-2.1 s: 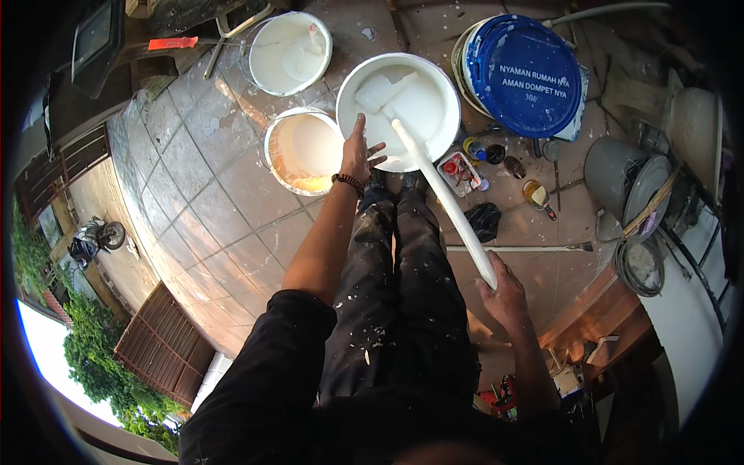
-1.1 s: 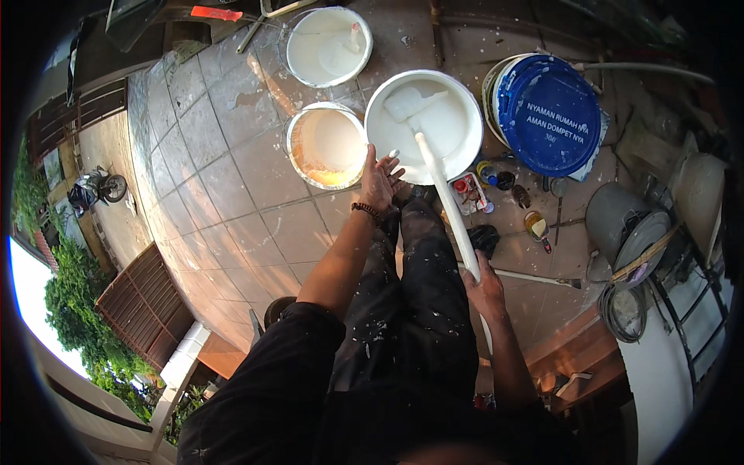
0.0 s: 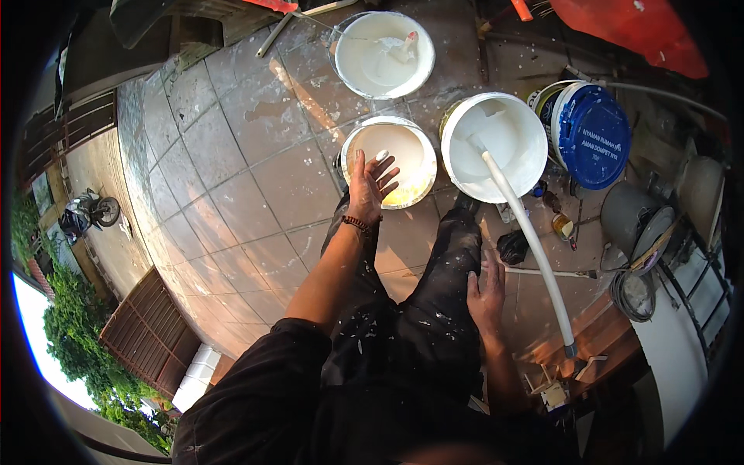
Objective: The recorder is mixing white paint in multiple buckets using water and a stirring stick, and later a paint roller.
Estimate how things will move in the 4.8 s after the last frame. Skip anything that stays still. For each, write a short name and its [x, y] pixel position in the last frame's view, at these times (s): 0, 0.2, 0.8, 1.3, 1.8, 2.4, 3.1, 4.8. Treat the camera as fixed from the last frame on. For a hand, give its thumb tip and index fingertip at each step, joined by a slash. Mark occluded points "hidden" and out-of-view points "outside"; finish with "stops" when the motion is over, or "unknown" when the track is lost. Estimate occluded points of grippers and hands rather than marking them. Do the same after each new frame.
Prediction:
long white pipe stirring stick: [530, 232] [530, 232] [530, 232] [530, 232] [530, 232] [530, 232] [530, 232] [560, 215]
left hand: [359, 151]/[387, 155] [348, 152]/[376, 158] [335, 148]/[364, 154] [337, 116]/[355, 124] [384, 75]/[398, 77] [386, 68]/[385, 71] [387, 65]/[383, 71] [295, 239]/[261, 218]
right hand: [473, 274]/[487, 250] [420, 269]/[432, 244] [400, 182]/[401, 181] [403, 158]/[399, 167] [387, 90]/[383, 85] [396, 166]/[401, 156] [390, 171]/[395, 169] [609, 261]/[602, 252]

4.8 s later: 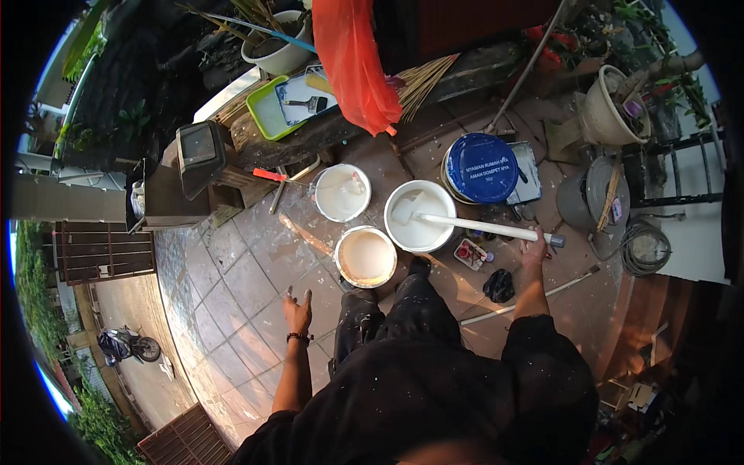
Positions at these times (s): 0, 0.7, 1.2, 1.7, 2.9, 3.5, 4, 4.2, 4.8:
long white pipe stirring stick: [486, 228] [427, 262] [446, 256] [447, 261] [470, 258] [462, 260] stops
left hand: [306, 296]/[286, 292] [437, 275]/[431, 252] [463, 279]/[460, 258] [459, 288]/[458, 265] [258, 304]/[253, 301] [249, 247]/[249, 242] [287, 219]/[289, 222] [302, 200]/[302, 205] [323, 189]/[320, 197]
right hand: [537, 226]/[532, 226] [424, 308]/[432, 277] [450, 301]/[455, 283] [462, 303]/[464, 287] [504, 320]/[526, 305] [400, 348]/[411, 339] [324, 304]/[328, 296] [325, 344]/[330, 338] [323, 383]/[330, 382]

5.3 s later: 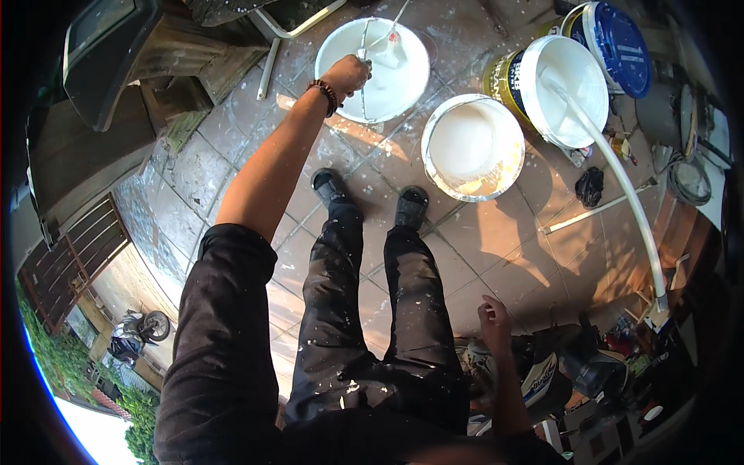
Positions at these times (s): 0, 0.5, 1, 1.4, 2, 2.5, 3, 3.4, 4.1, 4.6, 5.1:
white paint bucket with wire handle: [373, 70] [355, 125] [349, 120] stops
paint roller with orange handle: [399, 16] [399, 16] [351, 47] [318, 90] [307, 98] [315, 96] [319, 99] [317, 102] stops
paintbrush with red-tipped handle: [394, 49] [394, 49] [394, 49] [394, 49] [354, 105] [358, 128] [369, 127] [348, 104] [363, 122] [378, 114] [346, 104]
left hand: [373, 63]/[369, 79] [337, 122]/[346, 132] [292, 83]/[263, 69] [301, 34]/[299, 36] [286, 50]/[283, 53] [305, 44]/[296, 43] [306, 46]/[303, 48] [308, 54]/[308, 50] [307, 58]/[305, 52] [312, 62]/[308, 58] [315, 66]/[309, 59]
right hand: [483, 308]/[486, 296] [444, 96]/[448, 93] [364, 38]/[375, 39] [313, 72]/[308, 57] [354, 93]/[355, 89] [362, 119]/[361, 118] [365, 122]/[367, 118] [360, 109]/[360, 106] [363, 119]/[365, 124] [370, 109]/[371, 105] [354, 109]/[355, 104]

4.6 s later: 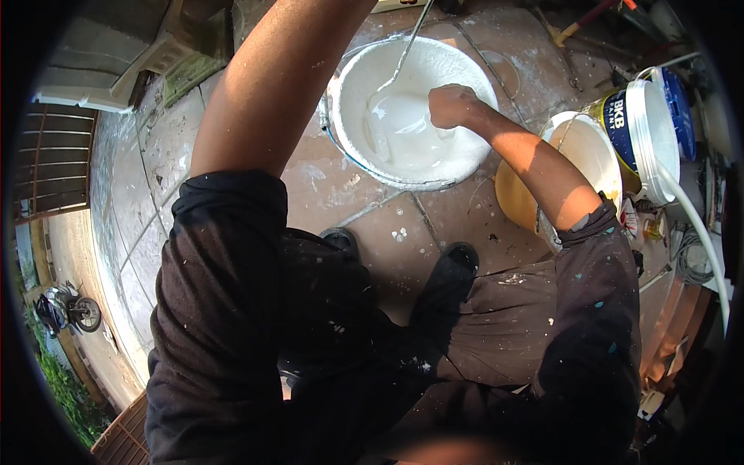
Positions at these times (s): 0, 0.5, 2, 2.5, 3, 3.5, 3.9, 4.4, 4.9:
paint roller with orange handle: [416, 31] [415, 29] [435, 25] [428, 24] stops
paintbrush with red-tipped handle: [443, 128] [410, 98] [416, 110] [411, 100] [418, 145] [416, 100] [420, 121] [426, 118] [443, 128]
right hand: [442, 111]/[440, 111] [423, 101]/[422, 100] [427, 103]/[425, 104] [421, 98]/[418, 97] [429, 134]/[429, 135] [433, 94]/[430, 93] [435, 124]/[434, 123] [432, 109]/[435, 109] [440, 119]/[445, 121]

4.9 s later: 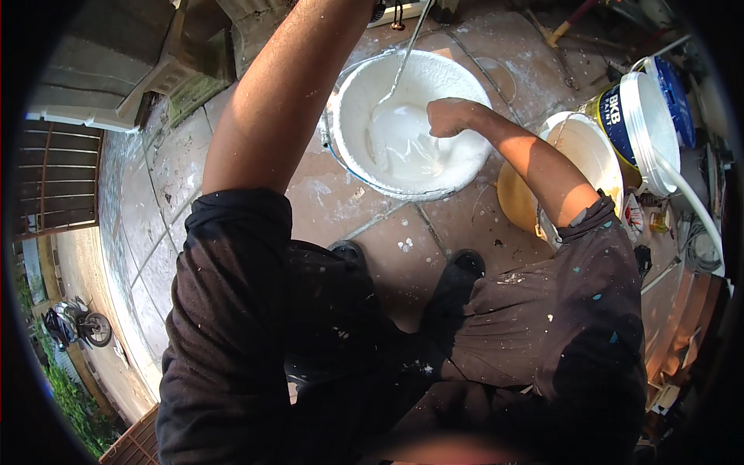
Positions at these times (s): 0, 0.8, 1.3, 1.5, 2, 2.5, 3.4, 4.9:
white paint bucket with wire handle: [409, 124] [409, 124] [409, 124] [409, 124] [408, 123] [433, 125] [454, 128] [454, 128]
paint roller with orange handle: [415, 35] [421, 35] [406, 31] [418, 29] [414, 32] [442, 40] [465, 20] [479, 31]
paintbrush with red-tipped handle: [439, 138] [421, 130] [421, 134] [418, 135] [479, 159] stops
right hand: [438, 130]/[443, 131] [430, 123]/[431, 123] [426, 124]/[428, 122] [424, 124]/[431, 115] [467, 71]/[466, 62] [501, 96]/[499, 88] [647, 213]/[638, 206] [572, 143]/[570, 154]

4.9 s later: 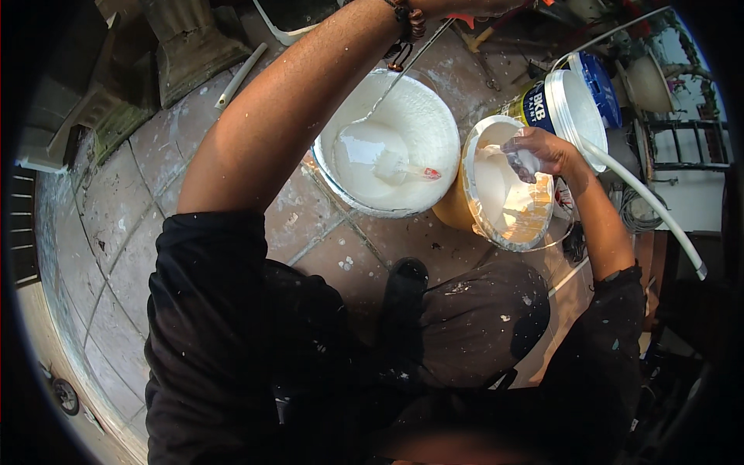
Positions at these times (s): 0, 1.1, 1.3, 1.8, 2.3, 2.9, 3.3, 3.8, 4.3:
right hand: [505, 146]/[503, 156] [464, 172]/[465, 177] [460, 170]/[453, 172] [503, 143]/[505, 154] [402, 121]/[395, 127] [430, 109]/[428, 117] [470, 164]/[468, 168] [464, 161]/[455, 170] [479, 122]/[478, 136]

